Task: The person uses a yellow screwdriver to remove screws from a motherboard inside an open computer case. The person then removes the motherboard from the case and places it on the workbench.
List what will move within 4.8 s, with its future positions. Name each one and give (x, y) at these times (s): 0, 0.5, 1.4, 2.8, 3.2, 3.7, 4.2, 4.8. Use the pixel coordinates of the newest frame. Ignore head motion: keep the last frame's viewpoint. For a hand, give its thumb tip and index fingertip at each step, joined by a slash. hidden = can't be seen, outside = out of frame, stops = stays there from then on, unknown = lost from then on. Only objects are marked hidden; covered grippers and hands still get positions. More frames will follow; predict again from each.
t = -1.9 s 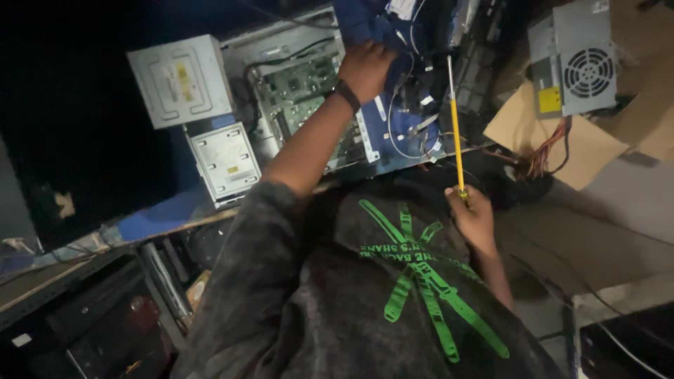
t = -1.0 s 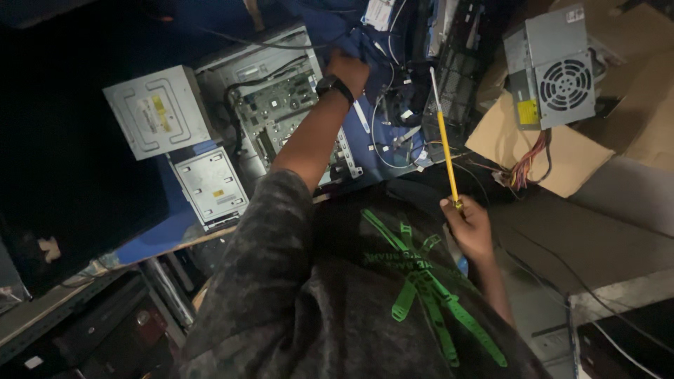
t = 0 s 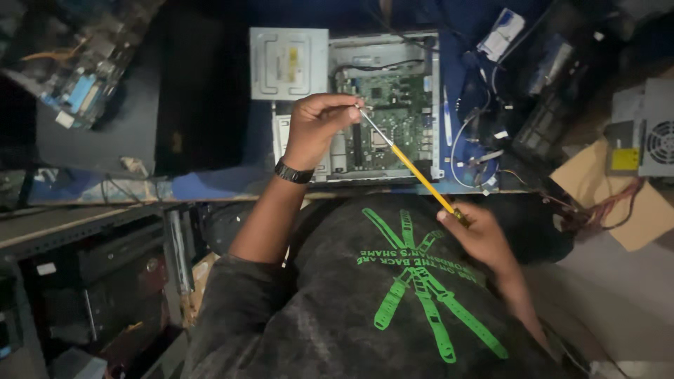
long yellow screwdriver: (419, 176) (401, 182) (437, 196) (481, 190) (476, 187) (461, 175) (455, 176) (445, 180)
small metal screw: (358, 106) (336, 120) (352, 130) hidden hidden hidden hidden hidden
left hand: (352, 112)/(353, 100) (330, 124)/(334, 114) (344, 127)/(345, 122) (443, 174)/(451, 174) (439, 171)/(445, 172) (432, 167)/(439, 167) (429, 170)/(436, 169) (425, 170)/(435, 171)
right hand: (442, 217)/(447, 227) (424, 224)/(423, 225) (485, 249)/(496, 235) (502, 202)/(518, 188) (483, 190)/(492, 179) (469, 177)/(478, 164) (462, 180)/(472, 167) (446, 188)/(460, 173)

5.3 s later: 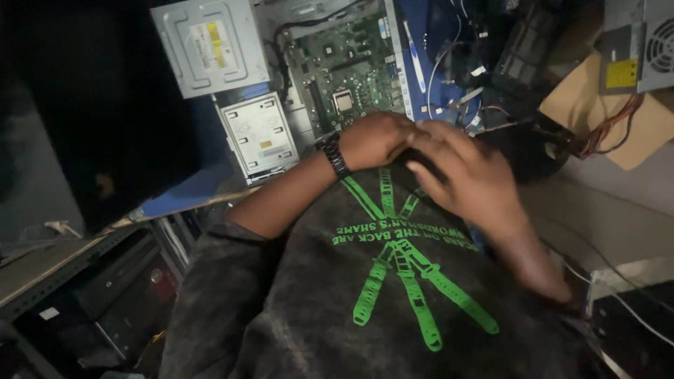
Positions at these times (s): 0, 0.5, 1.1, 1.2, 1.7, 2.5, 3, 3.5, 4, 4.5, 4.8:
long yellow screwdriver: hidden hidden (423, 146) (432, 143) (438, 147) (452, 152) (622, 175) (626, 185) (617, 184) (477, 114) (430, 112)
small metal screw: hidden hidden hidden hidden hidden hidden hidden hidden hidden (356, 45) (303, 67)
left hand: (410, 146)/(420, 138) (426, 151)/(442, 121) (441, 152)/(447, 131) (432, 150)/(442, 121) (434, 151)/(447, 123) (421, 131)/(427, 104) (423, 25)/(424, 25) (434, 17)/(431, 23) (440, 22)/(440, 16) (346, 59)/(346, 43) (295, 80)/(294, 62)
right hand: (417, 171)/(425, 147) (424, 161)/(434, 149) (428, 145)/(447, 133) (433, 156)/(444, 140) (458, 180)/(442, 157) (462, 172)/(471, 153) outside outside outside (559, 164)/(555, 157) (521, 147)/(514, 140)

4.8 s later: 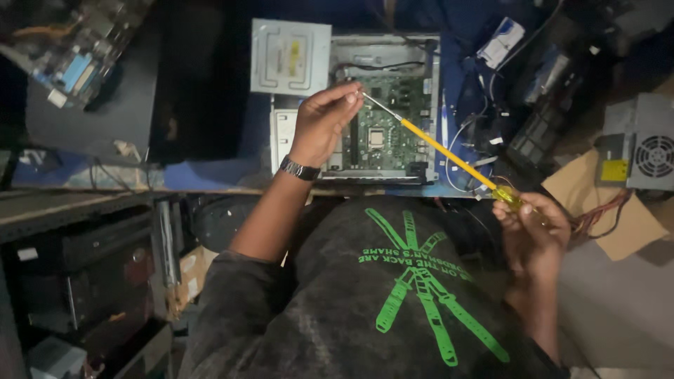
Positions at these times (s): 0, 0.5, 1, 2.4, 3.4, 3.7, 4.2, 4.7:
long yellow screwdriver: (453, 159) (440, 163) (447, 177) (465, 157) (392, 100) stops
small metal screw: (361, 92) (340, 107) (347, 121) (354, 131) hidden hidden hidden hidden
left hand: (352, 100)/(355, 86) (335, 113)/(335, 101) (339, 124)/(342, 116) (349, 133)/(355, 126) (355, 115)/(368, 106) (352, 121)/(364, 109) stops
right hand: (526, 205)/(520, 199) (516, 201)/(508, 196) (508, 219)/(510, 210) (545, 164)/(538, 163) (381, 105)/(398, 78) (378, 105)/(394, 80) (374, 107)/(388, 81) (373, 106)/(387, 83)

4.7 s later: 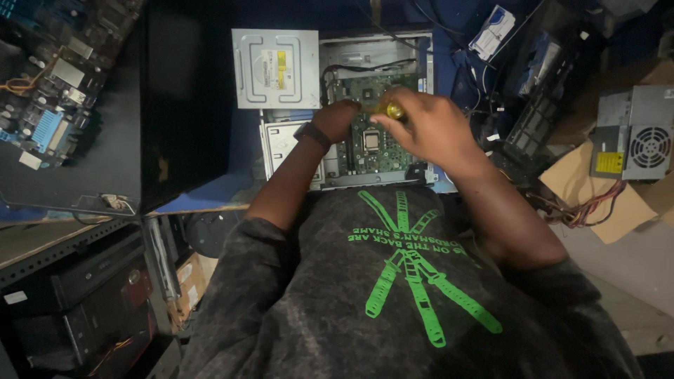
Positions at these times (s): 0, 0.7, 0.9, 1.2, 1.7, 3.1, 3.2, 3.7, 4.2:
long yellow screwdriver: (384, 108) (384, 105) (378, 106) (378, 109) (379, 114) (398, 123) (416, 134) (469, 199) (492, 200)
left hand: (344, 126)/(359, 108) (374, 112)/(381, 98) (372, 111)/(378, 83) (382, 109)/(380, 74) (380, 106)/(387, 71) (384, 126)/(391, 113) (384, 131)/(386, 119) (473, 182)/(487, 176) (445, 106)/(446, 102)
right hand: (374, 123)/(387, 97) (359, 111)/(376, 86) (383, 118)/(363, 98) (367, 118)/(373, 87) (393, 129)/(383, 103) (417, 136)/(422, 118) (447, 150)/(456, 140) (467, 218)/(476, 232) (486, 233)/(493, 251)

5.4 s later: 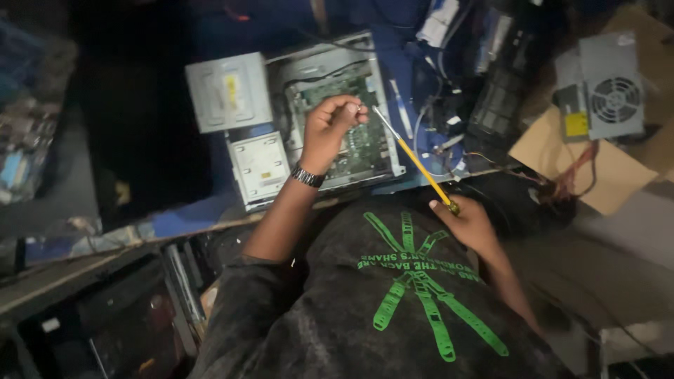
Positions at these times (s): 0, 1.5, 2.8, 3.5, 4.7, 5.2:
long yellow screwdriver: (425, 174) (375, 166) (391, 94) (393, 87) stops
small metal screw: (360, 105) (305, 108) hidden hidden hidden hidden
left hand: (352, 108)/(358, 103) (298, 113)/(306, 113) (374, 99)/(381, 90) (380, 96)/(385, 89) stops
right hand: (432, 204)/(450, 217) (435, 231)/(438, 200) (375, 102)/(382, 82) (371, 92)/(380, 71) stops

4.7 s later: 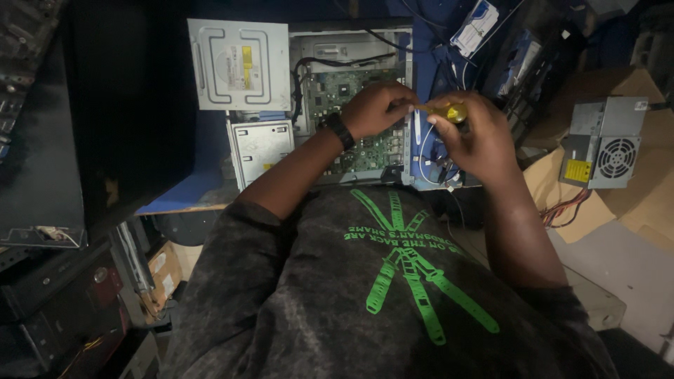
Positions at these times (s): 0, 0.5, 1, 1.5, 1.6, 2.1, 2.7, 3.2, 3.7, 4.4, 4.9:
long yellow screwdriver: (436, 111) (437, 111) (436, 116) (438, 110) (442, 111) (449, 97) (440, 112) (434, 116) (443, 199) (470, 187) (468, 185)
left hand: (412, 109)/(416, 104) (411, 110)/(414, 105) (402, 109)/(420, 106) (429, 128)/(439, 101) (430, 122)/(436, 102) (441, 96)/(460, 67) (438, 115)/(447, 87) (432, 112)/(438, 93) (442, 191)/(455, 189) (420, 107)/(420, 102) (422, 102)/(421, 102)
right hand: (428, 121)/(441, 105) (427, 121)/(440, 105) (413, 113)/(441, 109) (417, 112)/(428, 95) (428, 116)/(461, 117) (435, 119)/(450, 100) (450, 125)/(442, 100) (441, 122)/(445, 104) (445, 228)/(444, 214) (458, 221)/(459, 226) (458, 221)/(459, 227)

